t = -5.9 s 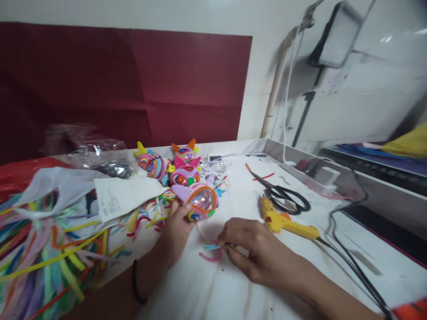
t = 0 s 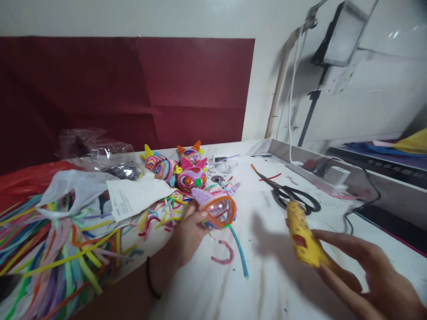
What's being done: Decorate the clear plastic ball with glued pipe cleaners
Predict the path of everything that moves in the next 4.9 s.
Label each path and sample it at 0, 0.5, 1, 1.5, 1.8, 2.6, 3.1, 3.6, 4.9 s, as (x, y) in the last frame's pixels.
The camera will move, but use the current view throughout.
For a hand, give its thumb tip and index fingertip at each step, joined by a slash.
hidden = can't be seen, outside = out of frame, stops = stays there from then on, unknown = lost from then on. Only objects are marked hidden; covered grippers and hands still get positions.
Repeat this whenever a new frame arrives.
yellow hot glue gun: hidden (295, 244) (303, 248) stops
light blue pipe cleaner: (240, 251) (240, 251) (240, 251) (240, 251) (241, 233) (215, 225) (210, 223) (210, 224) hidden
left hand: (208, 212)/(208, 191) (200, 204)/(203, 190) (203, 204)/(210, 191) (203, 204)/(209, 189) (202, 206)/(206, 194) (208, 212)/(203, 189) (209, 214)/(202, 189) stops

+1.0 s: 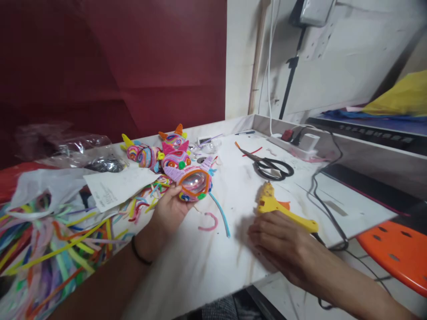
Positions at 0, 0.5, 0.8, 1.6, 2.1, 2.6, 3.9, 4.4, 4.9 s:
light blue pipe cleaner: (222, 213) (222, 213) (217, 204) (184, 198) (180, 198) (180, 198) hidden hidden (191, 200)
left hand: (184, 185)/(191, 173) (183, 184)/(190, 171) (182, 187)/(186, 176) (187, 191)/(182, 171) (189, 192)/(182, 171) (190, 193)/(185, 173) (191, 194)/(188, 176) (191, 194)/(189, 177) (190, 192)/(185, 173)
right hand: (259, 247)/(247, 250) (226, 236)/(231, 239) (221, 242)/(223, 239) (204, 196)/(196, 198) (199, 196)/(191, 198) (199, 197)/(189, 198) (196, 199)/(190, 201) (198, 200)/(189, 200) (201, 199)/(195, 201)

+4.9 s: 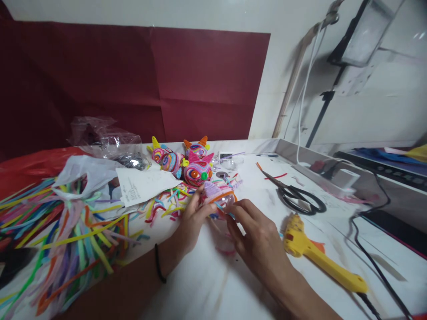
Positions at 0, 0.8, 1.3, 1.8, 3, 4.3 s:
yellow hot glue gun: (305, 244) (305, 244) (306, 246) (237, 269) (222, 254) (232, 258)
light blue pipe cleaner: (230, 214) (241, 205) (241, 202) (247, 210) (251, 212) (251, 212)
left hand: (215, 204)/(211, 183) (208, 198)/(202, 193) (206, 196)/(202, 195) (210, 200)/(207, 195) (211, 202)/(208, 197) (211, 202)/(203, 201)
right hand: (230, 215)/(222, 215) (318, 252)/(310, 237) (322, 264)/(310, 246) (265, 284)/(249, 259) (257, 272)/(245, 248) (259, 270)/(261, 262)

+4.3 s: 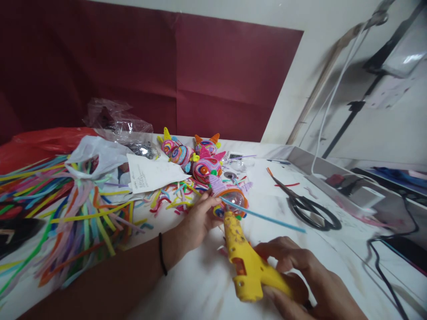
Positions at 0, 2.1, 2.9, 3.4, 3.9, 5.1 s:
yellow hot glue gun: (248, 264) hidden hidden (265, 271) stops
light blue pipe cleaner: (263, 217) (263, 216) (259, 210) (258, 209) (233, 208) (231, 209)
left hand: (221, 200)/(212, 198) (222, 200)/(217, 196) (220, 198)/(216, 193) (219, 197)/(214, 192) (222, 197)/(219, 191) (221, 198)/(217, 195)

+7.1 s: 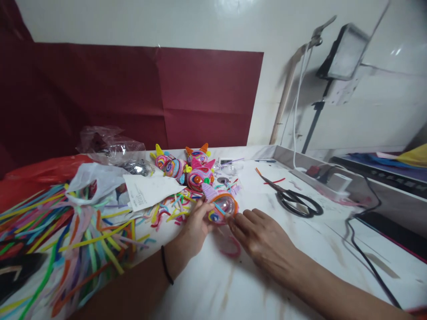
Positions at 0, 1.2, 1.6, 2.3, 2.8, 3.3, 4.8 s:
right hand: (231, 227)/(233, 233) (233, 229)/(233, 233) (235, 228)/(234, 234) (236, 230)/(233, 233) (238, 230)/(233, 232) (239, 231)/(234, 232) (242, 230)/(235, 229)

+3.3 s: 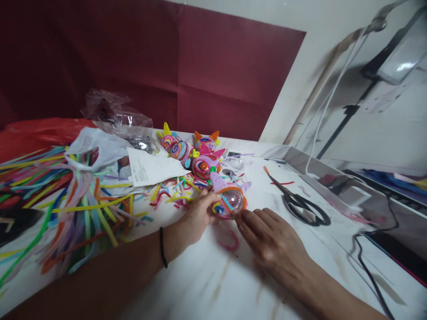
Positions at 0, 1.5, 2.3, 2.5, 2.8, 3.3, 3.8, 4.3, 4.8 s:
clear plastic ball with purple ears and orange trim: (229, 201) (230, 203) (232, 203) (232, 202) (233, 199) (224, 173) (217, 151) (233, 139) (232, 139)
light blue pipe cleaner: (226, 207) (229, 206) (230, 208) (230, 207) (230, 204) (231, 189) (223, 154) (234, 142) (234, 141)
left hand: (222, 198)/(215, 199) (222, 196)/(222, 194) (224, 199)/(220, 194) (224, 198)/(225, 188) (225, 194)/(225, 185) unknown
right hand: (245, 226)/(236, 225) (247, 225)/(238, 223) (248, 229)/(240, 230) (248, 230)/(241, 230) (245, 226)/(241, 228) (243, 199)/(245, 211) (242, 162)/(234, 168) (253, 150)/(240, 153) (257, 151)/(243, 159)

